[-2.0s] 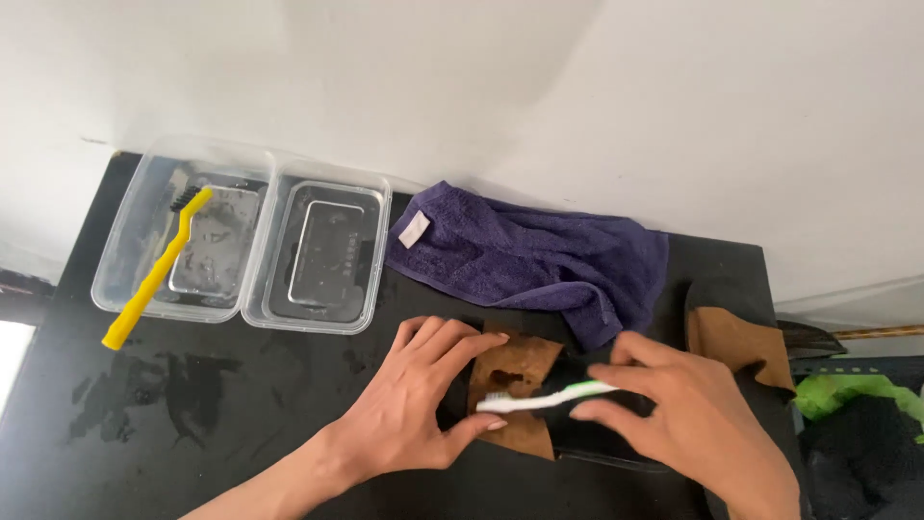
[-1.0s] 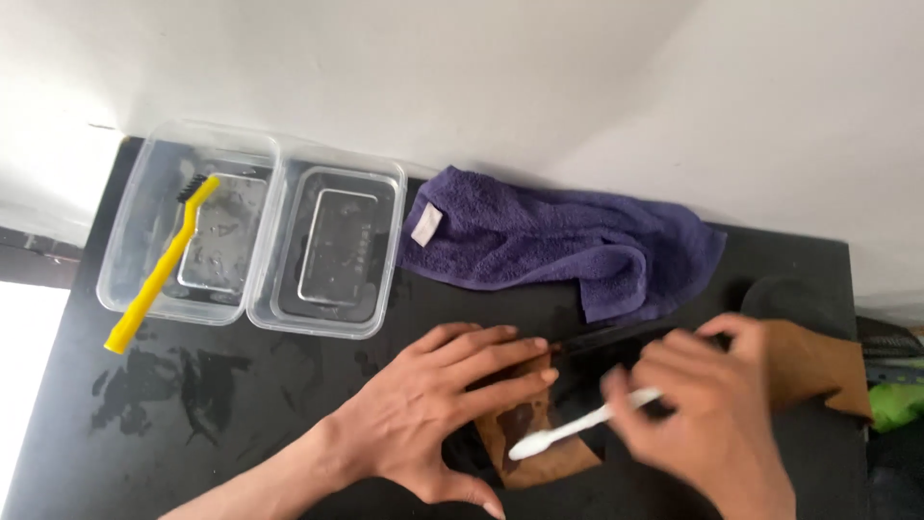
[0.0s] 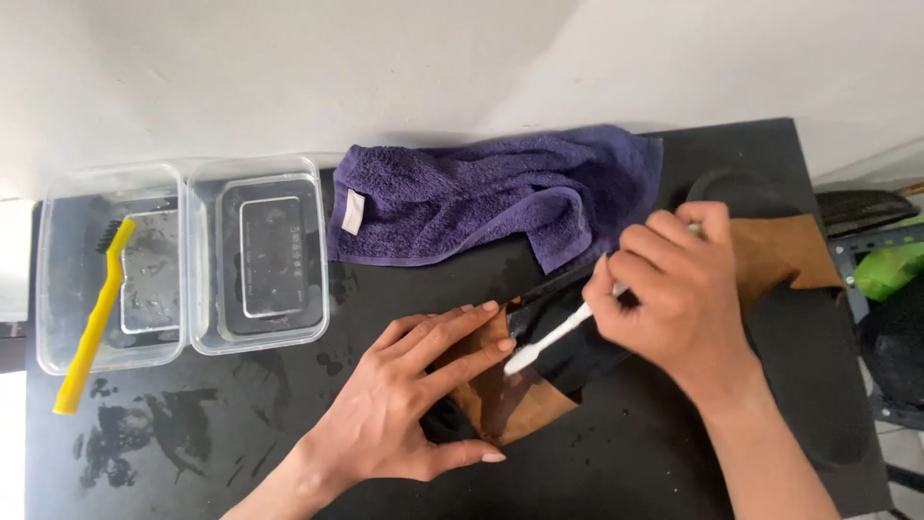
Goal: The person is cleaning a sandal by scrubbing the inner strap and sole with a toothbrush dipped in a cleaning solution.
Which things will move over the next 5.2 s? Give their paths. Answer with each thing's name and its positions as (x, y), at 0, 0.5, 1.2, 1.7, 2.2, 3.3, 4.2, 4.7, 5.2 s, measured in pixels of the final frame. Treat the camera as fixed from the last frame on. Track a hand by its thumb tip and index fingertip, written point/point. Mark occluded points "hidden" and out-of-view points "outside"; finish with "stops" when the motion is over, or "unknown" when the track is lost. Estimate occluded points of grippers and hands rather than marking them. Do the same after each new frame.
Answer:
white and green toothbrush: (585, 312) (532, 368) (547, 383) (592, 354) (607, 346) (558, 355) (571, 345) (582, 360) (593, 348)
left hand: (506, 454)/(511, 345) (505, 459)/(509, 348) (502, 462)/(513, 350) (506, 456)/(512, 349) (507, 458)/(514, 349) (508, 464)/(510, 351) (503, 463)/(515, 350) (498, 432)/(514, 346) (498, 432)/(512, 344)
right hand: (609, 246)/(632, 299) (545, 309)/(557, 340) (561, 315)/(592, 364) (616, 295)/(613, 342) (641, 284)/(640, 326) (571, 294)/(585, 333) (585, 280)/(608, 325) (594, 285)/(622, 337) (610, 282)/(642, 329)

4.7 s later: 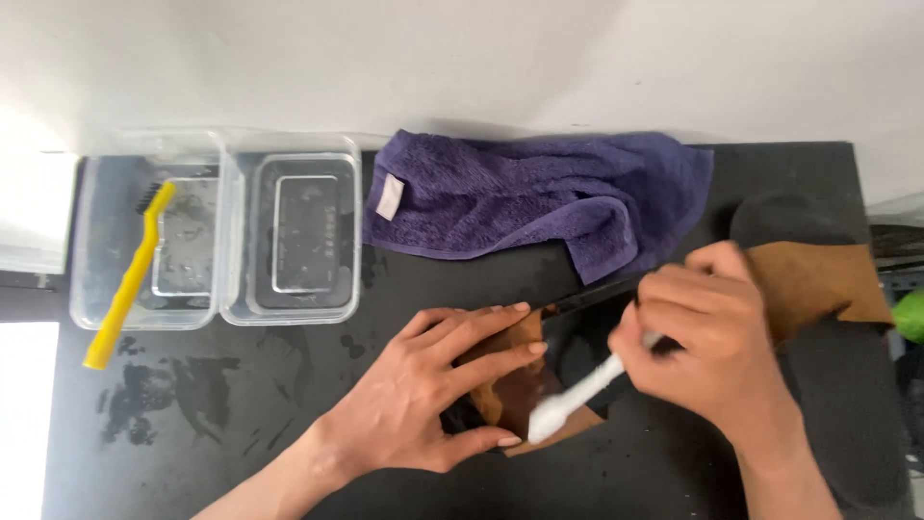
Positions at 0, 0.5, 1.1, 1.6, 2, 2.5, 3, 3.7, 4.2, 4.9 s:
white and green toothbrush: (611, 370) (624, 359) (618, 338) (602, 350) (617, 338) (659, 338) (642, 315) (617, 336) (599, 338) (602, 372)
left hand: (519, 434)/(543, 349) (519, 434)/(540, 346) (521, 434)/(539, 353) (520, 436)/(537, 351) (520, 435)/(540, 346) (522, 436)/(532, 328) (520, 437)/(528, 327) (520, 433)/(515, 315) (520, 434)/(473, 282) (519, 436)/(504, 298)
right hand: (631, 295)/(655, 352) (648, 293)/(678, 345) (649, 272)/(671, 335) (624, 289)/(641, 338) (654, 276)/(671, 333) (692, 270)/(716, 340) (695, 259)/(696, 316) (687, 274)/(689, 338) (686, 287)/(695, 353) (652, 301)/(674, 356)

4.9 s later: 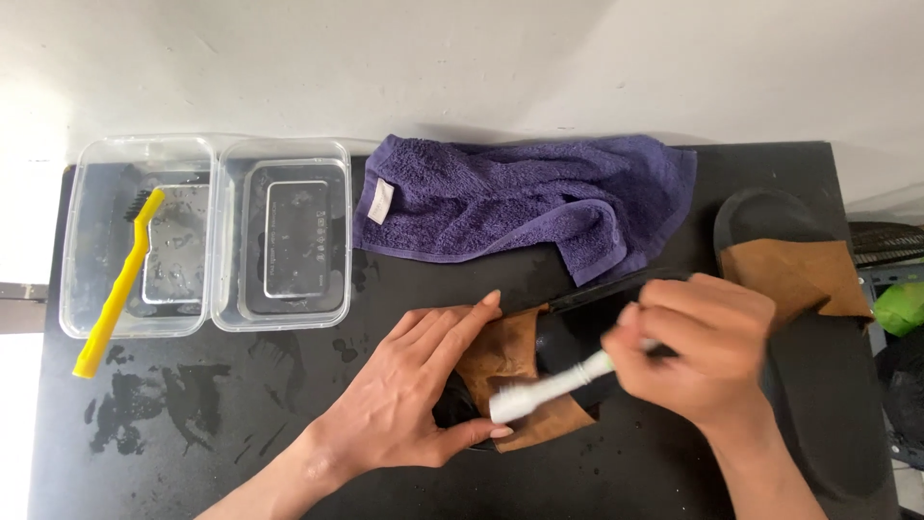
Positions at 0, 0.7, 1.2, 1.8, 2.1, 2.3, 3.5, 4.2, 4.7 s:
white and green toothbrush: (592, 368) (604, 387) (596, 342) (632, 320) (635, 311) (585, 341) (583, 342) (555, 358) (575, 345)
left hand: (512, 434)/(495, 298) (508, 427)/(500, 306) (507, 427)/(506, 320) (499, 407)/(492, 350) (498, 398)/(484, 376) (496, 392)/(487, 384) (467, 354)/(490, 326) (469, 358)/(495, 344) (477, 361)/(507, 349)
right hand: (639, 298)/(661, 351) (701, 320)/(687, 369) (651, 287)/(663, 339) (703, 265)/(694, 310) (705, 271)/(698, 316) (637, 284)/(651, 344) (635, 279)/(634, 338) (592, 294)/(610, 345) (614, 295)/(608, 330)

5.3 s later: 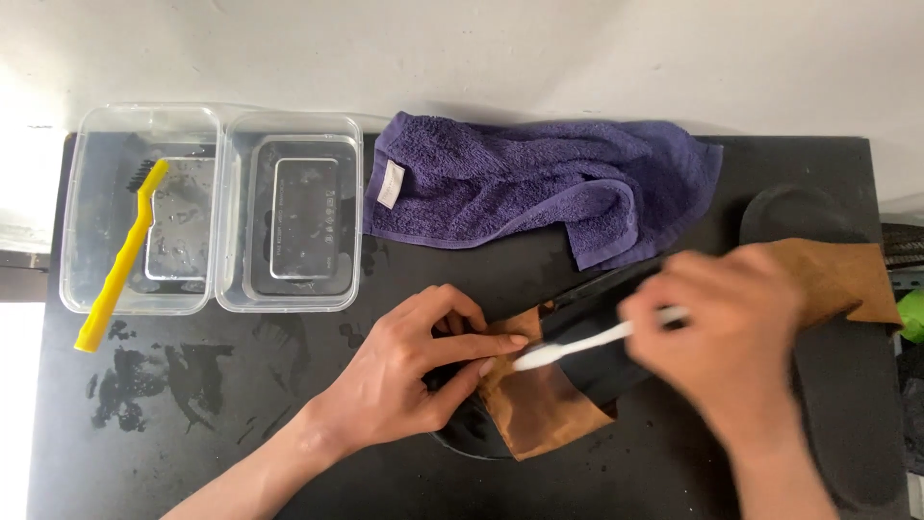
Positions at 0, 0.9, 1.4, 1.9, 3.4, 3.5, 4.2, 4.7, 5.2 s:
white and green toothbrush: (611, 334) (565, 359) (582, 361) (602, 355) (612, 346) (573, 375) (607, 365) (568, 389) (595, 368)
right hand: (660, 284)/(647, 322) (607, 307)/(606, 348) (619, 303)/(619, 347) (650, 293)/(651, 338) (669, 283)/(678, 341) (609, 313)/(601, 355) (652, 300)/(650, 351) (602, 315)/(629, 372) (630, 307)/(626, 351)

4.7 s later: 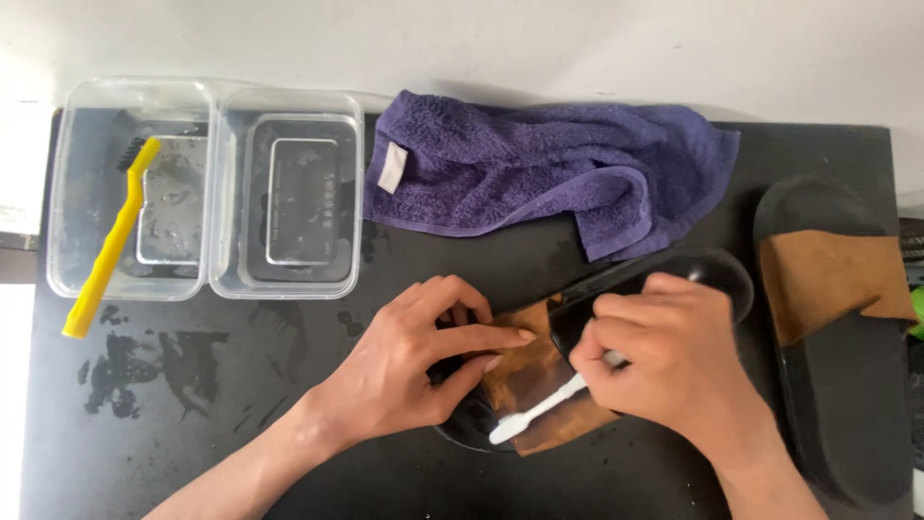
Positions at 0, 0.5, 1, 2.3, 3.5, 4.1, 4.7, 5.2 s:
white and green toothbrush: (573, 386) (602, 364) (614, 346) (597, 363) (596, 360) (614, 337) (543, 368) (584, 343)
left hand: (494, 350)/(528, 337) (492, 351)/(526, 340) (491, 350)/(527, 338) (494, 351)/(530, 339) (489, 357)/(528, 342) (483, 357)/(512, 333) stops
right hand: (611, 310)/(637, 369) (639, 302)/(635, 348) (668, 292)/(653, 337) (639, 305)/(631, 345) (642, 303)/(634, 346) (664, 268)/(670, 322) (579, 305)/(602, 355) (642, 290)/(632, 332)

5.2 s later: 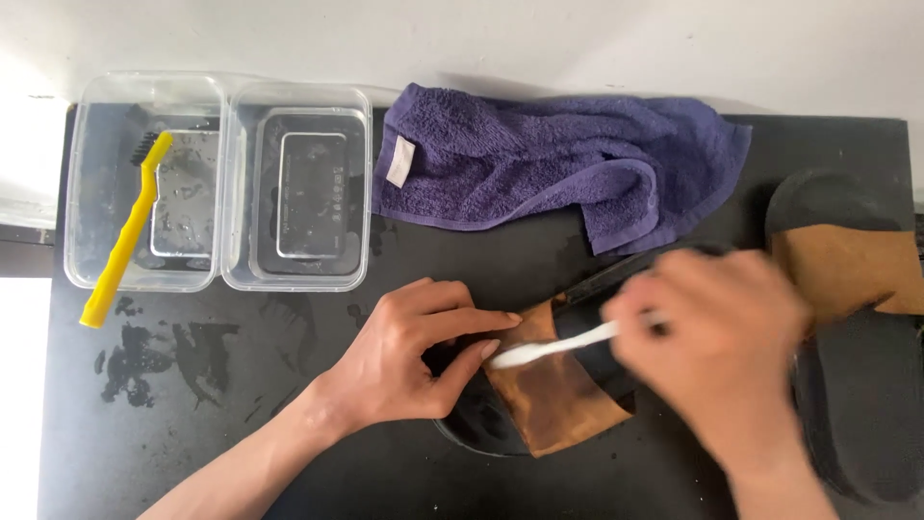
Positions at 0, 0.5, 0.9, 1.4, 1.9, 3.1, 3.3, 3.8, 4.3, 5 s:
white and green toothbrush: (592, 337) (632, 327) (631, 332) (630, 354) (592, 385) (605, 353) (590, 369) (633, 343) (601, 367) (617, 347)
left hand: (491, 338)/(517, 326) (491, 341)/(514, 323) (506, 352)/(514, 322) stops
right hand: (650, 284)/(640, 325) (698, 273)/(696, 319) (687, 278)/(678, 321) (688, 304)/(674, 345) (618, 321)/(615, 363) (650, 300)/(642, 338) (621, 298)/(624, 352) (706, 282)/(713, 349) (646, 305)/(642, 350) (684, 283)/(694, 347)

